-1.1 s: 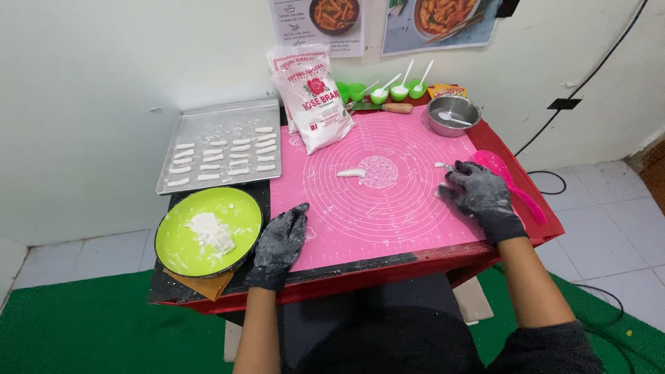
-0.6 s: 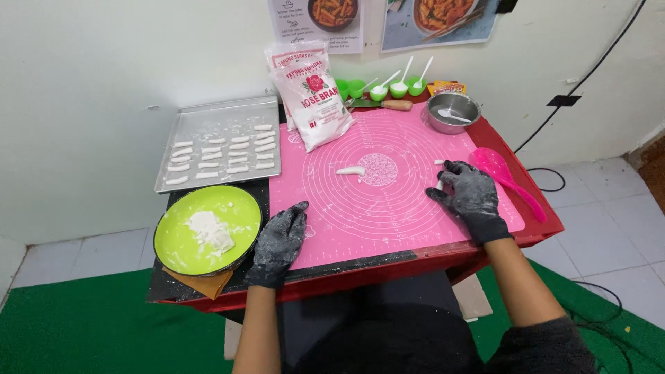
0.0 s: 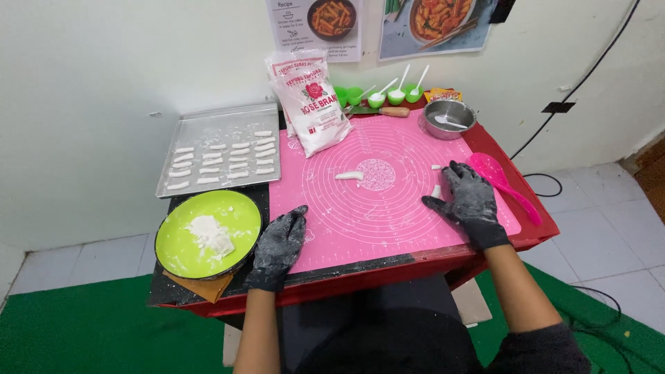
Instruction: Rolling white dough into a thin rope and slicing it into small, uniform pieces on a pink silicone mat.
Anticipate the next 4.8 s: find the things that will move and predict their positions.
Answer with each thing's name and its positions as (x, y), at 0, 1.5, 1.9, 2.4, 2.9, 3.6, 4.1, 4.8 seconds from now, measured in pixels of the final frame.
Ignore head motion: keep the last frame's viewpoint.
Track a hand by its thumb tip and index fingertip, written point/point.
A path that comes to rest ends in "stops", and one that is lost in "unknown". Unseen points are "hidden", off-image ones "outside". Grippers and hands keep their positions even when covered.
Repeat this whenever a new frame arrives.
small white dough piece: (436, 191) hidden (452, 191) (389, 187) hidden hidden hidden hidden
left hand: (304, 222)/(307, 207) (306, 221)/(307, 208) (305, 222)/(307, 207) (329, 207)/(326, 193) (327, 155)/(325, 146) stops
right hand: (427, 203)/(444, 172) (458, 207)/(441, 196) (454, 194)/(449, 184) (390, 178)/(381, 172) (359, 152)/(369, 129) (388, 190)/(389, 164) (352, 164)/(355, 137) (380, 191)/(374, 162)

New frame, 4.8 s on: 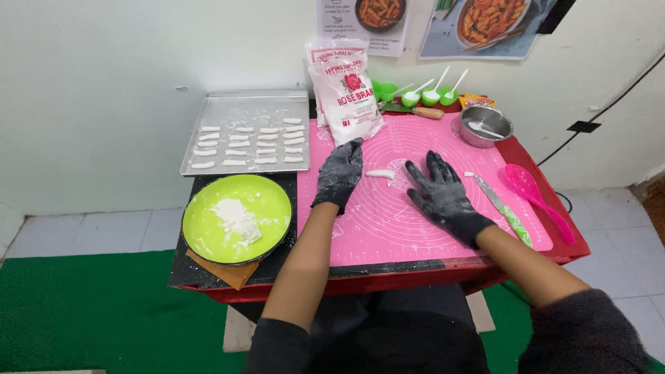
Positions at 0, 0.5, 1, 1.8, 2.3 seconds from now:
small white dough piece: hidden (422, 191) (419, 193) (423, 195) (431, 178)
right hand: (409, 192)/(406, 163) (410, 158)/(399, 139) (418, 196)/(405, 177) (422, 201)/(423, 193) (426, 165)/(422, 164)

